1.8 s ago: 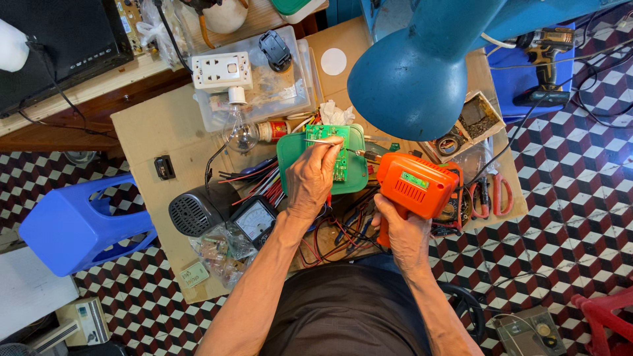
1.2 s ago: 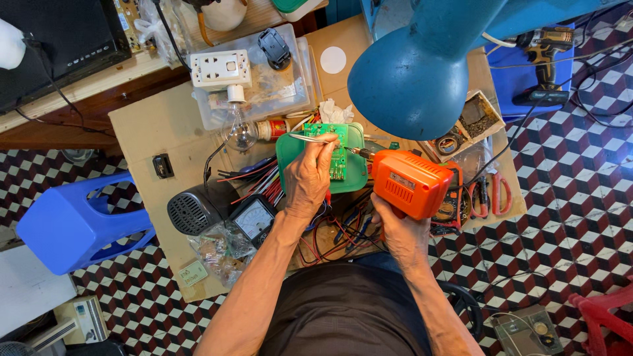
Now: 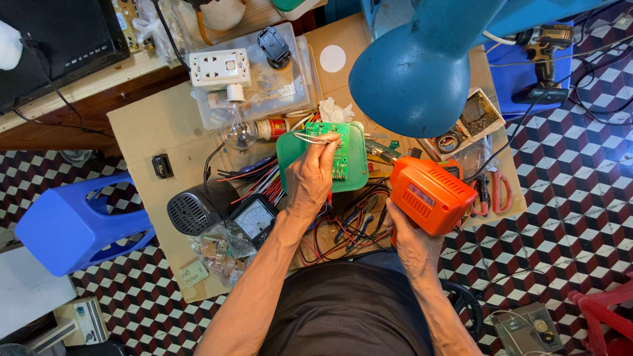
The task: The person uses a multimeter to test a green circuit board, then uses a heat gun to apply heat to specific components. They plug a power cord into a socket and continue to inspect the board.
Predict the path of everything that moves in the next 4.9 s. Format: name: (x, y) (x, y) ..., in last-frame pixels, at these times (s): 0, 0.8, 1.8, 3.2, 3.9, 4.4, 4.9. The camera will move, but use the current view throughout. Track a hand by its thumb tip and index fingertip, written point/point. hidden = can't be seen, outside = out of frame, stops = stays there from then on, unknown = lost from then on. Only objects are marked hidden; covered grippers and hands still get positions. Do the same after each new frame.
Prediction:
orange soldering gun: (430, 196) (482, 147) (470, 134) stops
green circuit board: (330, 148) (330, 148) (317, 158) (367, 143) (364, 144) (366, 142) (370, 140)
looped white wire: (313, 138) (268, 161) (303, 145) stops
left hand: (333, 146)/(335, 135) (289, 189)/(288, 185) (299, 182)/(287, 174) (397, 172)/(360, 135) (342, 155)/(350, 136) (347, 159)/(351, 140) (356, 164)/(355, 143)
right hand: (390, 202)/(398, 193) (462, 156)/(456, 161) (481, 161)/(508, 152) (405, 149)/(397, 139) (375, 150)/(376, 137) (362, 155)/(362, 143) (364, 155)/(364, 142)

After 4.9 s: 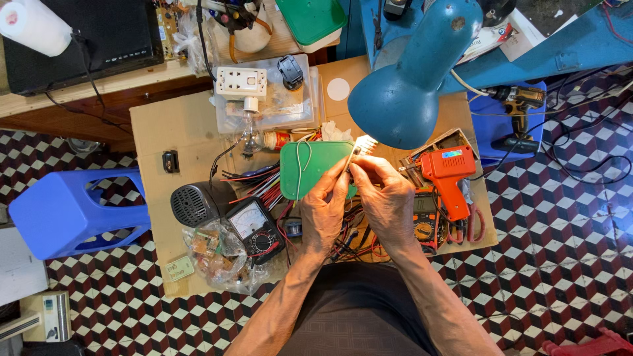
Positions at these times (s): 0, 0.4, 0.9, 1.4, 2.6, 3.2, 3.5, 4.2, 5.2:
green circuit board: (360, 154) (361, 153) (361, 152) (360, 152) (366, 155) (373, 163) stops
left hand: (346, 175)/(348, 159) (348, 173)/(349, 156) (349, 173)/(349, 154) (348, 173)/(348, 156) (353, 175)/(354, 163) (351, 170)/(355, 158) (354, 169)/(360, 159) stops
right hand: (354, 167)/(355, 158) (356, 166)/(357, 158) (357, 164)/(357, 159) (360, 163)/(359, 158) (366, 162)/(365, 160) (371, 163)/(376, 153) (374, 163)/(379, 156) (371, 162)/(380, 159) (373, 160)/(386, 147)

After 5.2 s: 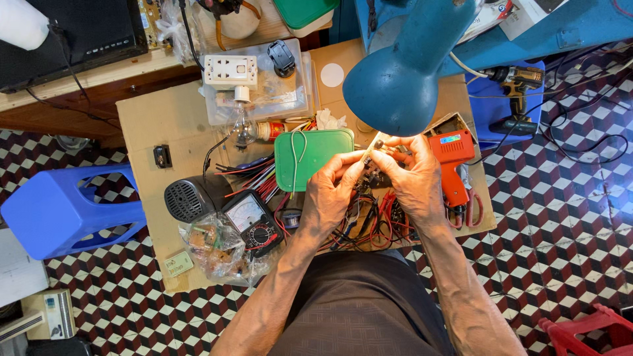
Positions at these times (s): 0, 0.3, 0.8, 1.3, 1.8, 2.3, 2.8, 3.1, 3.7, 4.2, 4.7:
green circuit board: (379, 157) (371, 151) (369, 151) (371, 151) (369, 151) (366, 150) stops
left hand: (359, 166)/(364, 153) (350, 161)/(354, 151) (345, 157)/(345, 151) (349, 156)/(347, 154) (348, 155)/(345, 155) (345, 155)/(342, 156) (344, 153)/(342, 153) stops
right hand: (375, 154)/(387, 139) (371, 152)/(388, 125) (370, 153)/(376, 133) (372, 152)/(379, 134) (372, 151)/(378, 133) stops

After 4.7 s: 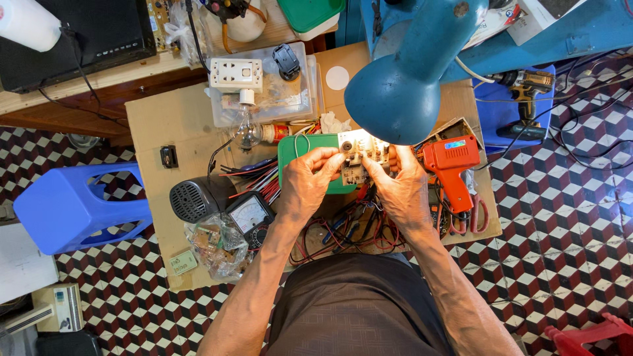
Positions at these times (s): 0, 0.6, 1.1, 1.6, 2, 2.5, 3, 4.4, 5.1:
green circuit board: (363, 155) (350, 148) (350, 140) (348, 158) (347, 159) (341, 153) (340, 154) (342, 154) (303, 178)
left hand: (342, 157)/(343, 153) (334, 155)/(338, 156) (340, 153)/(348, 153) (334, 148)/(322, 128) (357, 159)/(356, 147) (356, 158)/(352, 148) (354, 158)/(348, 150) (353, 159)/(350, 154) (316, 175)/(313, 158)
right hand: (366, 159)/(375, 141) (339, 182)/(354, 147) (352, 165)/(357, 145) (370, 152)/(361, 144) (370, 150)/(365, 145) (366, 150)/(365, 138) (363, 152)/(363, 143) (364, 153)/(361, 146) (450, 186)/(476, 181)

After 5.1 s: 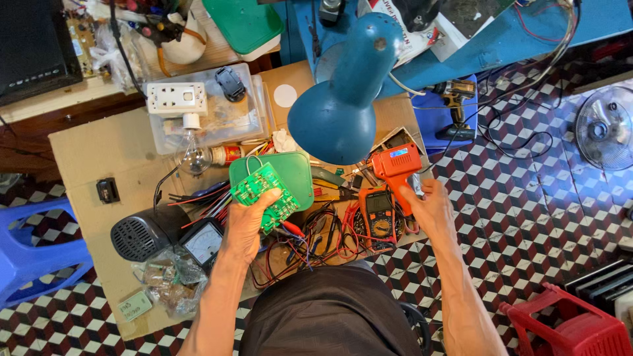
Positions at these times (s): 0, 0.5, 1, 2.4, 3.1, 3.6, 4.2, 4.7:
orange soldering gun: (397, 168) (402, 166) (496, 205) (412, 175) (429, 164) (429, 170) (454, 195) (386, 239)
green circuit board: (265, 197) (264, 207) (270, 201) (266, 193) (266, 196) (265, 202) (287, 194) (295, 190)
left hand: (277, 193)/(273, 176) (275, 203)/(275, 190) (278, 197)/(277, 184) (276, 191)/(275, 180) (276, 194)/(276, 183) (276, 199)/(274, 186) (302, 191)/(290, 170) (306, 185)/(302, 170)
right hand: (405, 189)/(427, 182) (395, 188)/(398, 188) (446, 196)/(449, 200) (416, 195)/(421, 180) (409, 183)/(412, 185) (409, 184)/(411, 187) (430, 197)/(431, 199) (365, 228)/(365, 211)

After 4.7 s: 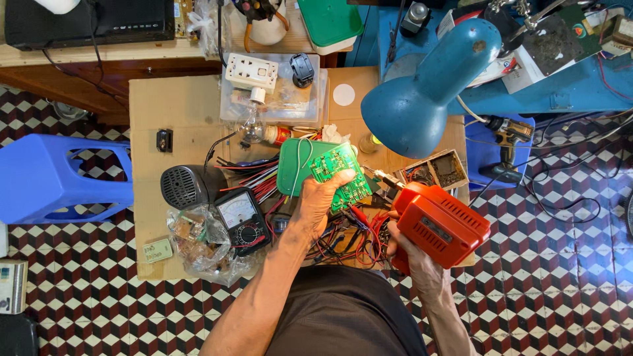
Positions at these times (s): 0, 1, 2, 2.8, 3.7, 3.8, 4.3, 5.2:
orange soldering gun: (437, 225) (423, 213) (493, 252) (470, 265) (448, 293) (446, 292) (420, 243) (401, 227)
green circuit board: (340, 176) (332, 169) (320, 163) (330, 165) stops
small blue solder spool: (280, 223) (280, 223) (280, 223) (280, 223) (284, 232) (280, 239) hidden hidden
left hand: (350, 175)/(348, 161) (345, 169)/(342, 155) (331, 164)/(329, 156) (262, 214)/(263, 213) (279, 238)/(276, 233) (275, 241)/(272, 236) (303, 183)/(306, 179) (333, 175)/(331, 172)
right hand: (395, 230)/(396, 215) (381, 218)/(383, 210) (451, 242)/(455, 237) (424, 256)/(428, 246) (401, 282)/(409, 265) (399, 279)/(406, 263) (380, 245)/(380, 248) (367, 227)/(373, 219)

